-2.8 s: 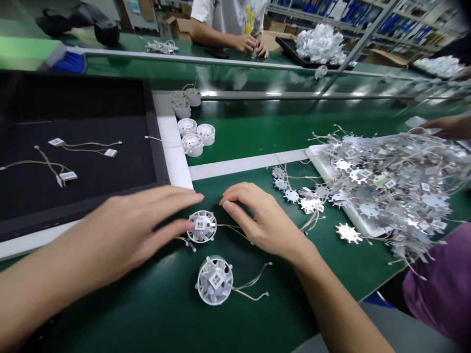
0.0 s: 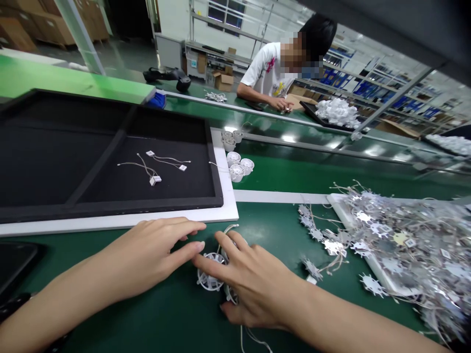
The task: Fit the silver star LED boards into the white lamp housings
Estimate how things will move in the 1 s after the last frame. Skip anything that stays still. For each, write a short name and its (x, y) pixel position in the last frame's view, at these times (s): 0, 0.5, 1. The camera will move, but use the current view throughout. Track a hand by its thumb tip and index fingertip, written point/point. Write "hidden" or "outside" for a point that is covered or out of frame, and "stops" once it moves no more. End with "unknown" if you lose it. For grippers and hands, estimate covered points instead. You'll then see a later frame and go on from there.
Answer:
left hand: (203, 243)/(204, 229) (198, 248)/(203, 242) (198, 250)/(205, 246)
right hand: (223, 308)/(197, 258) (260, 321)/(195, 270) (249, 309)/(190, 279)

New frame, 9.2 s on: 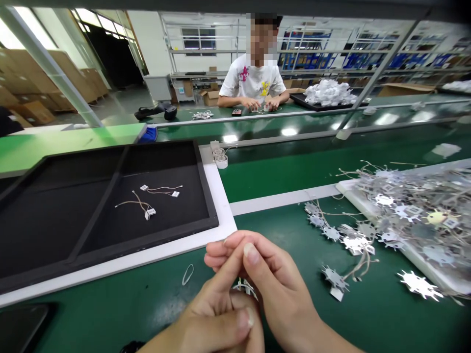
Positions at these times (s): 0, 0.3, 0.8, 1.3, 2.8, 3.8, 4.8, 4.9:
silver star LED board with label: hidden hidden hidden hidden (312, 203) (268, 232) (263, 223) (265, 224)
silver star LED board: hidden hidden hidden hidden hidden (271, 242) (283, 236) (281, 236)
left hand: (244, 306)/(250, 242) (245, 309)/(250, 251) (255, 317)/(265, 244) (242, 308)/(252, 250) (242, 271)/(240, 318) (260, 251)/(262, 230) (265, 212)/(258, 218) (265, 213)/(258, 217)
right hand: (242, 241)/(222, 246) (247, 242)/(222, 257) (250, 251)/(229, 265) (245, 240)/(228, 241) (325, 196)/(317, 193) (287, 204)/(284, 201) (274, 220)/(272, 194) (275, 220)/(274, 193)

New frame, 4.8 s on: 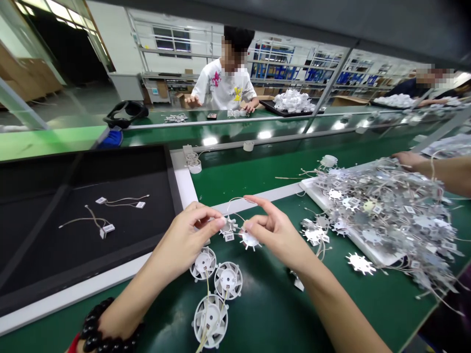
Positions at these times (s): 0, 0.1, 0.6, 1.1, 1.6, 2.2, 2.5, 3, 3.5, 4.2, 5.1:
silver star LED board with label: (229, 228) (230, 230) (211, 239) (208, 251) (213, 260) (213, 260) (212, 252) (214, 252) (214, 254) (215, 244) (213, 253)
silver star LED board: (250, 238) (248, 238) (230, 229) stops
left hand: (229, 218)/(226, 224) (229, 219)/(225, 223) (223, 224)/(217, 234) (214, 236)/(214, 249) (218, 253)/(222, 249) (215, 257)/(222, 247) (217, 248)/(213, 236) (220, 250)/(219, 248) (217, 252)/(219, 253) (217, 245)/(207, 243) (216, 253)/(205, 248)
right hand: (240, 224)/(241, 198) (241, 224)/(243, 197) (266, 211)/(263, 205) (230, 239)/(229, 254) (222, 260)/(209, 255) (220, 273)/(216, 284) (216, 266)/(216, 240) (218, 263)/(213, 241) (220, 263)/(212, 242) (228, 244)/(222, 242) (218, 252)/(215, 258)

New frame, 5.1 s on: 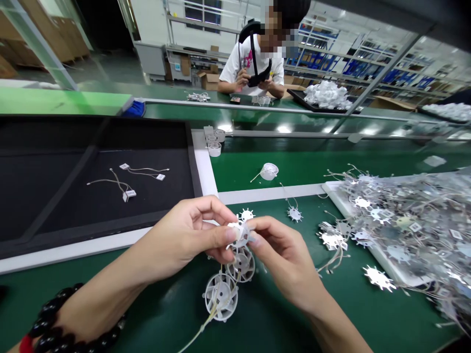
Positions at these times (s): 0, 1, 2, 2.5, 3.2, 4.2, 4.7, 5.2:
white round lamp housing: (241, 264) (241, 264) (241, 264) (241, 264) (248, 270) (261, 284) (259, 281) (260, 279)
silver star LED board with label: (241, 234) (235, 240) (233, 234) (238, 232) (226, 318) (293, 283) (302, 270) (273, 270)
left hand: (251, 235)/(233, 229) (246, 244)/(237, 221) (246, 244)/(238, 232) (240, 229)/(237, 218) (244, 267)/(260, 267) (257, 306)/(264, 277) (258, 310)/(266, 262) (265, 290)/(270, 258)
right hand: (244, 235)/(239, 240) (244, 237)/(248, 252) (234, 245)/(241, 251) (247, 231)/(245, 242) (240, 314)/(241, 333) (296, 280)/(291, 301) (310, 270)/(305, 288) (280, 268)/(284, 295)

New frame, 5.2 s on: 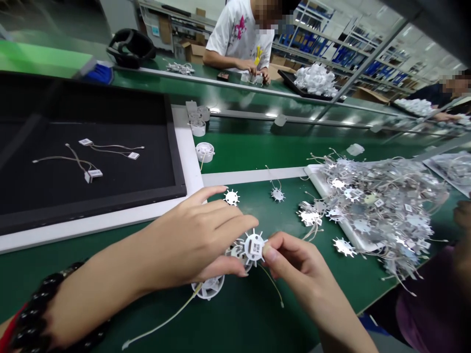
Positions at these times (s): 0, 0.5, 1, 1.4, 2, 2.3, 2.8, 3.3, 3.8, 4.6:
white round lamp housing: (197, 222) (197, 222) (197, 222) (197, 222) (197, 222) (197, 222) (198, 224) (198, 225) (197, 205) (205, 227)
silver star LED board with label: (254, 246) (245, 254) (242, 257) (240, 255) stops
left hand: (245, 265)/(251, 235) (236, 266)/(239, 251) (234, 271)/(239, 253) (234, 271)/(235, 256) (240, 279)/(247, 253) (241, 275)/(247, 249) (232, 252)/(232, 245) (172, 226)/(205, 218) (188, 218)/(193, 202) (198, 234)/(202, 225)
right hand: (260, 243)/(264, 268) (248, 254)/(252, 273) (246, 257)/(258, 273) (246, 255)/(258, 270) (256, 260)/(245, 265) (258, 260)/(248, 267) (256, 269)/(257, 254) (224, 205)/(235, 189) (224, 187)/(223, 206) (229, 216)/(237, 233)

